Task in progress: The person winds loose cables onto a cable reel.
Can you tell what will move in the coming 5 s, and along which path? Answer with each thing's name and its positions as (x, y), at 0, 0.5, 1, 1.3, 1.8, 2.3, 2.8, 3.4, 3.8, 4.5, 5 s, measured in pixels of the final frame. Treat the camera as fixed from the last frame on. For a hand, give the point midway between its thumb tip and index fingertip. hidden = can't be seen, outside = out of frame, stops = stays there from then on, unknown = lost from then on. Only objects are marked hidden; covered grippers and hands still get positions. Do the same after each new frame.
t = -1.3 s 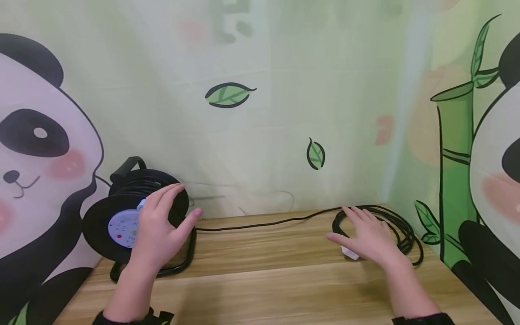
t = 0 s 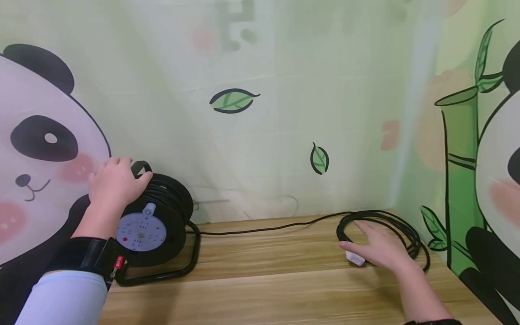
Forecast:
black cable reel: (150, 221) (150, 222) (151, 221) (151, 222) (151, 224) (152, 231) (154, 241) (153, 246) stops
left hand: (148, 166) (145, 173) (145, 173) (145, 173) (145, 172) (147, 174) (148, 181) (145, 184) stops

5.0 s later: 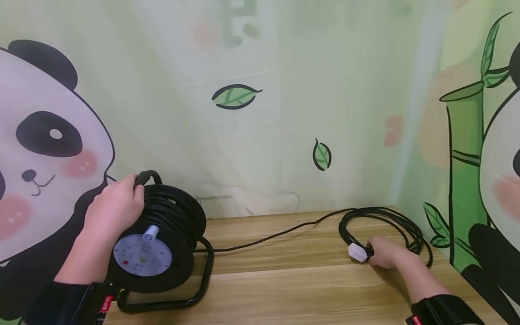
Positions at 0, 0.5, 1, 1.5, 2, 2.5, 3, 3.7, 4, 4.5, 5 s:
black cable reel: (154, 240) (154, 240) (154, 241) (153, 242) (152, 242) (149, 242) (149, 242) (149, 242) (141, 239) stops
black cable with white plug: (384, 234) (387, 237) (398, 248) (405, 257) (413, 267) (408, 268) (408, 268) (408, 268) (404, 267) stops
left hand: (147, 181) (148, 181) (147, 183) (147, 184) (147, 182) (142, 188) (150, 211) (155, 233) (162, 232) (164, 225) (167, 227)
right hand: (358, 248) (361, 252) (370, 263) unknown

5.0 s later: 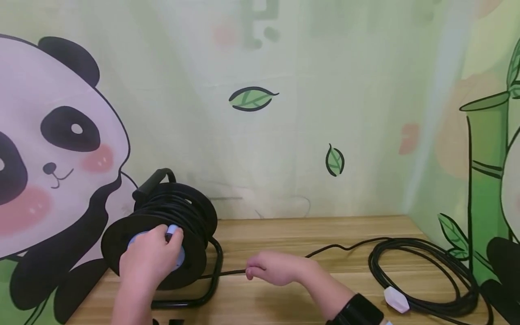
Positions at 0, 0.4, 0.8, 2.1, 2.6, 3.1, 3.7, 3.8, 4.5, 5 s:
black cable with white plug: (425, 278) (423, 277) (423, 278) (425, 276) (424, 278) (421, 280) (415, 282) (414, 282) (410, 283) (403, 284)
left hand: (181, 225) (180, 226) (179, 222) (175, 221) (186, 226) (198, 250) (200, 264) (199, 265) (196, 269) (188, 278)
right hand: (246, 266) (251, 256) (264, 248) (319, 227) (311, 231) (298, 234) (274, 240) (272, 241) (265, 244) (255, 246)

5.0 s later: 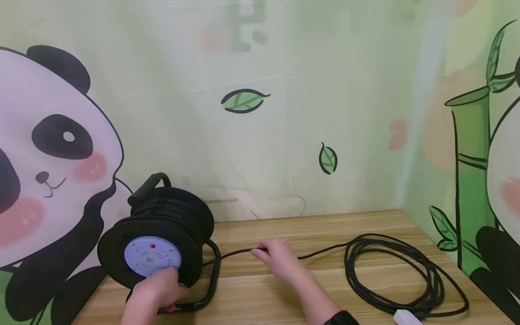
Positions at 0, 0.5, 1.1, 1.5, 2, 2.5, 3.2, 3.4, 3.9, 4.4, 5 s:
black cable with white plug: (396, 275) (389, 277) (380, 278) stops
left hand: (187, 281) (177, 286) (160, 287) (160, 288) (162, 288) (162, 288) (160, 288) (161, 289) (158, 288) (145, 286) (130, 275)
right hand: (252, 246) (242, 247) (229, 252) (232, 251) (262, 237) (295, 222) (344, 211) (350, 212) (347, 214) (337, 217) (322, 221)

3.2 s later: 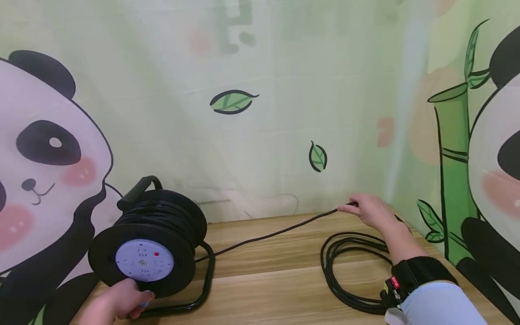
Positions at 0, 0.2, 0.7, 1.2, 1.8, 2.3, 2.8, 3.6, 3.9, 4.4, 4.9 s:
left hand: (153, 292) (154, 292) (151, 292) (138, 291) (122, 280) (111, 268) (110, 249) (125, 233) (134, 229) (158, 231) (174, 231)
right hand: (335, 208) (341, 208) (338, 210) (328, 214) (314, 219) (302, 223) (289, 227) (262, 228) (253, 230) (239, 240) (231, 247)

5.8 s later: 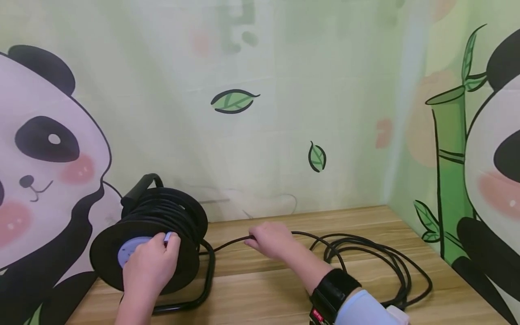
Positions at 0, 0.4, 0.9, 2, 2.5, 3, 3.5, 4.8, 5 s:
left hand: (177, 230) (181, 232) (183, 234) (184, 234) (188, 244) (194, 252) (196, 260) (181, 285) (178, 287)
right hand: (250, 237) (274, 226) (298, 216) (324, 207) (319, 210) (309, 213) (299, 217) (272, 226) (270, 227)

